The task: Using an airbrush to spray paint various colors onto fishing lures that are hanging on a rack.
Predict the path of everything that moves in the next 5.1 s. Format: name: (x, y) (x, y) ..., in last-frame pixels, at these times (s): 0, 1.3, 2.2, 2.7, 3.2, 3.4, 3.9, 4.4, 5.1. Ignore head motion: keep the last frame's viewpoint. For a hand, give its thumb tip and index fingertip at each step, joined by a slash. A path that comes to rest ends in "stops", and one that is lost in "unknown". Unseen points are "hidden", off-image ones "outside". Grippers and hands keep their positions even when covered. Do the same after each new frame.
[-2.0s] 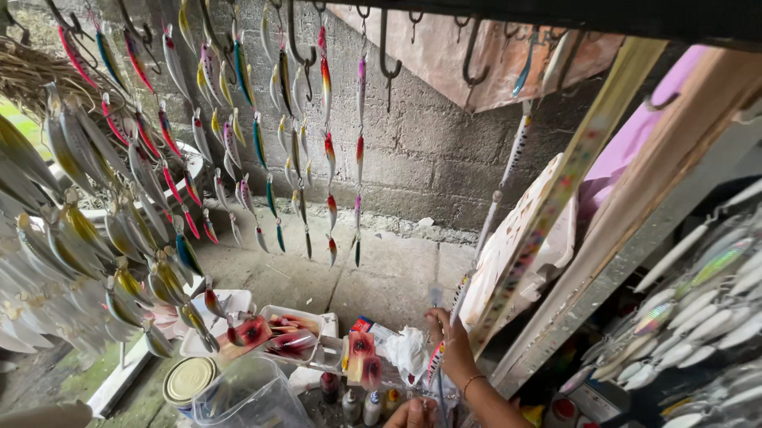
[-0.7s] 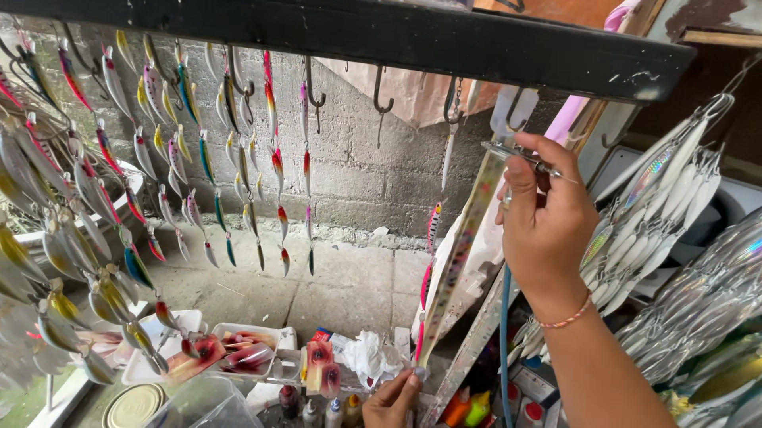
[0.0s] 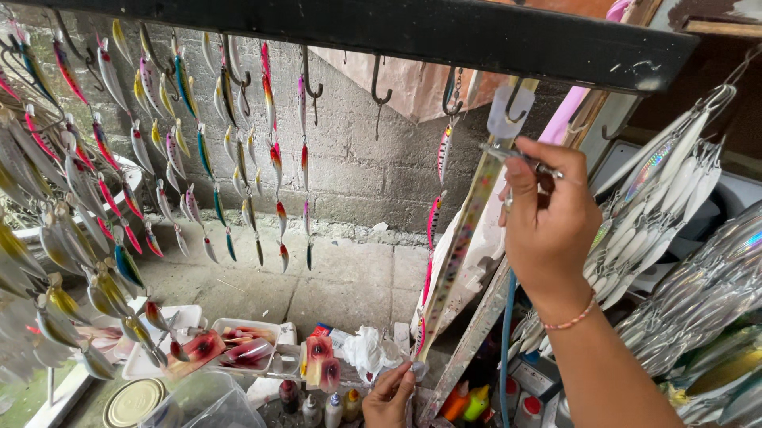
silver airbrush with translucent paint cup: (519, 160) (519, 181) (515, 194) (509, 213) (519, 203) (521, 199) (508, 213) (521, 195) (509, 213)
right hand: (515, 172)/(526, 155) (510, 192)/(527, 176) (506, 199)/(522, 184) (506, 215)/(513, 200) (513, 212)/(524, 196) (512, 206)/(525, 191) (505, 218)/(513, 202) (513, 200)/(525, 185) (507, 219)/(512, 203)

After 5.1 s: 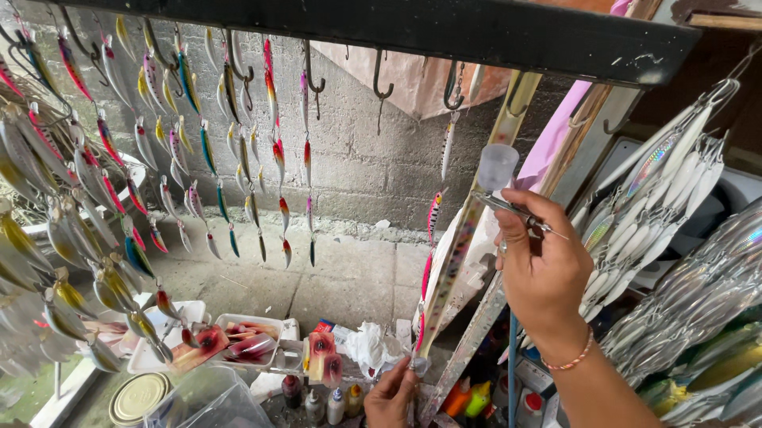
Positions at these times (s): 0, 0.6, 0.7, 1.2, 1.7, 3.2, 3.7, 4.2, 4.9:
silver airbrush with translucent paint cup: (510, 209) (508, 211) (520, 190) (499, 255) (508, 250) (520, 258) (522, 233) (524, 236) (518, 238)
left hand: (413, 372)/(408, 360) (417, 371)/(407, 359) (415, 373)/(404, 359) (421, 374)/(413, 364) (420, 376)/(415, 363) (427, 379)/(421, 364) stops
right hand: (507, 214)/(513, 199) (504, 216)/(515, 201) (513, 197)/(526, 184) (495, 265)/(509, 234) (503, 262)/(513, 247) (512, 268)/(527, 257) (516, 243)/(525, 230) (515, 245)/(522, 229) (510, 249)/(519, 236)

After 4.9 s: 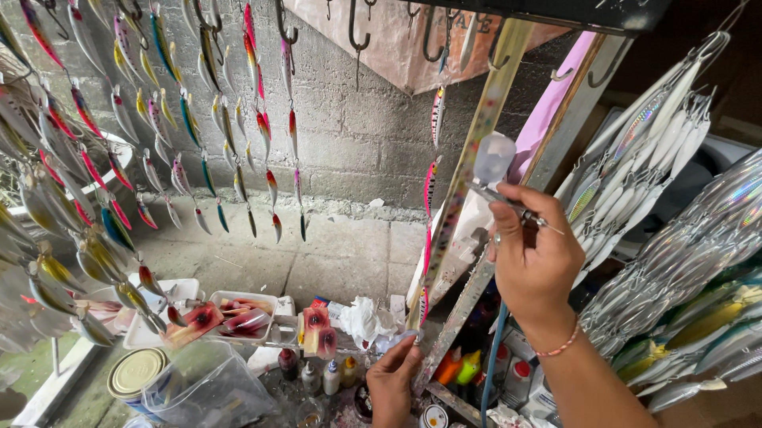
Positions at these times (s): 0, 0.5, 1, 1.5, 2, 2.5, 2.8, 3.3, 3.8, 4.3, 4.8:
silver airbrush with translucent paint cup: (505, 202) (507, 199) (491, 221) (484, 249) (489, 248) (503, 226) (496, 225) (492, 241) (480, 264) (486, 309) (500, 326)
left hand: (420, 350)/(413, 335) (418, 346)/(414, 334) (420, 347)/(413, 334) (417, 347)/(411, 334) (417, 346)/(411, 333) (421, 348)/(413, 336) (417, 347)/(412, 334) (419, 348)/(412, 337) (417, 347)/(409, 336) (417, 357)/(412, 343) (423, 366)/(428, 354)
right hand: (497, 213)/(507, 200) (499, 208)/(506, 195) (489, 233)/(501, 221) (482, 258)/(491, 243) (485, 257)/(495, 239) (495, 235)/(509, 227) (492, 235)/(506, 224) (487, 246)/(497, 235) (475, 279)/(473, 258) (476, 317)/(472, 310) (487, 331)/(483, 324)

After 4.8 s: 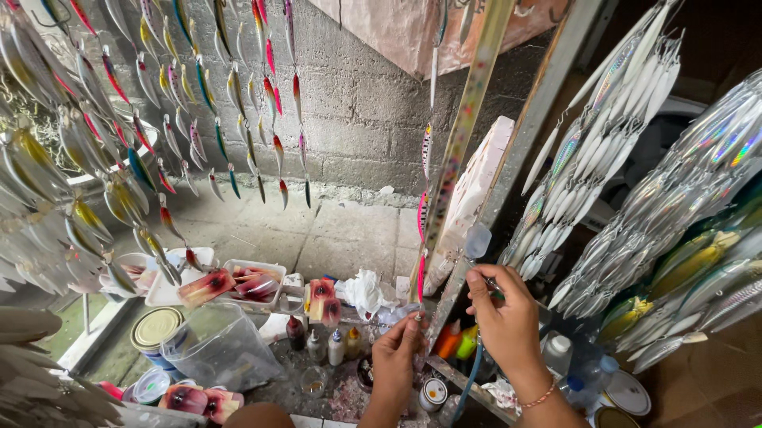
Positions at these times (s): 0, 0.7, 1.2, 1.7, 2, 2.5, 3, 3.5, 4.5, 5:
silver airbrush with translucent paint cup: (483, 276) (475, 264) (469, 277) (480, 257) (486, 238) (480, 262) (476, 278) (486, 266) (493, 227) (495, 233)
right hand: (471, 279)/(468, 275) (470, 275)/(478, 258) (464, 285)/(470, 266) (474, 268)/(486, 254) (479, 249)/(491, 237) (474, 272)/(484, 257) (473, 287)/(478, 269) (479, 276)/(488, 261) (487, 240)/(494, 226) (487, 244)/(497, 230)

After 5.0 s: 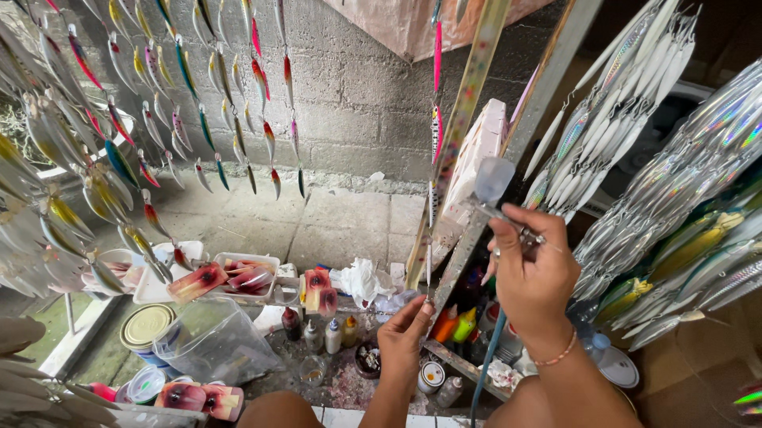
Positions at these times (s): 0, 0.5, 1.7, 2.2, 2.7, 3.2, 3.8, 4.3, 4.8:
silver airbrush with translucent paint cup: (505, 219) (496, 239) (492, 235) (478, 260) (477, 274) (477, 293) (480, 286) (479, 301) (476, 314)
right hand: (497, 230)/(507, 216) (487, 249)/(500, 235) (485, 245)/(498, 234) (473, 269)/(482, 253) (470, 284)/(478, 263) (470, 307)/(476, 289) (474, 298)/(481, 280) (474, 313)/(480, 296) (474, 322)/(477, 306)

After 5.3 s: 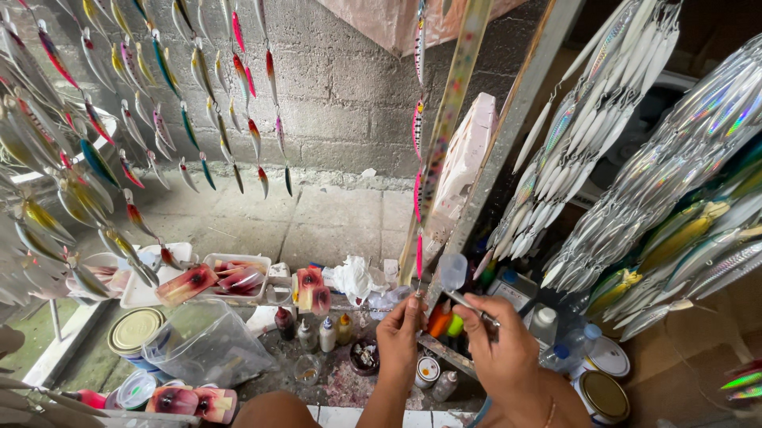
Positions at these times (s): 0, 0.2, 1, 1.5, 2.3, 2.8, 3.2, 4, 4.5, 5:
silver airbrush with translucent paint cup: (468, 306) (471, 291) (479, 274) (483, 278) (476, 290) (474, 258) (480, 262) (478, 295) (467, 247) (462, 250)
left hand: (414, 300)/(427, 300) (413, 301)/(428, 299) (408, 299)/(430, 308) (410, 299)/(429, 316) (408, 298)/(425, 316) (407, 299)/(426, 316) (409, 298)/(427, 315) (418, 306)/(419, 306) stops
right hand: (461, 315)/(469, 298) (464, 304)/(473, 292) (469, 288)/(476, 269) (474, 289)/(481, 271) (465, 301)/(479, 286) (467, 269)/(469, 252) (469, 272)/(479, 257) (468, 305)/(477, 290) (459, 260)/(466, 244) (454, 261)/(462, 248)

